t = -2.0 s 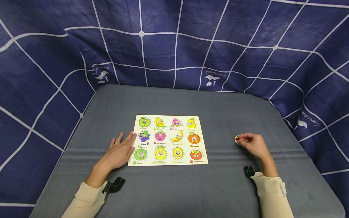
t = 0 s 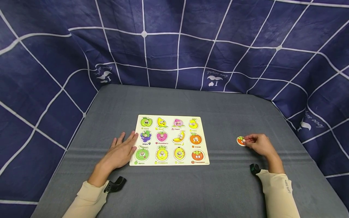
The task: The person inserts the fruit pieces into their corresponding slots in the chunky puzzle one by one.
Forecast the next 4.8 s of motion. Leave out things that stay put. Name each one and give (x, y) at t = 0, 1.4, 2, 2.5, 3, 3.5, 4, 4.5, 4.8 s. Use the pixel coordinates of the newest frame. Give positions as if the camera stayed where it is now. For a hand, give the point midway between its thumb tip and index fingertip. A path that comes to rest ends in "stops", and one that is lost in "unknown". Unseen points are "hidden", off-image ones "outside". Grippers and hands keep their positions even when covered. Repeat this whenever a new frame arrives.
orange persimmon puzzle piece: (242, 141) (243, 141) (238, 142) (233, 143) (229, 144) (225, 145) (221, 146) (217, 147) (214, 148)
right hand: (245, 143) (246, 144) (240, 144) (236, 145) (232, 146) (227, 147) (223, 148) (219, 149) (216, 150)

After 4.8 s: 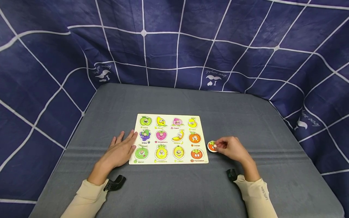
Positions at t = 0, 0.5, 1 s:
orange persimmon puzzle piece: (213, 147) (209, 148) (202, 152)
right hand: (215, 149) (210, 151) (204, 154)

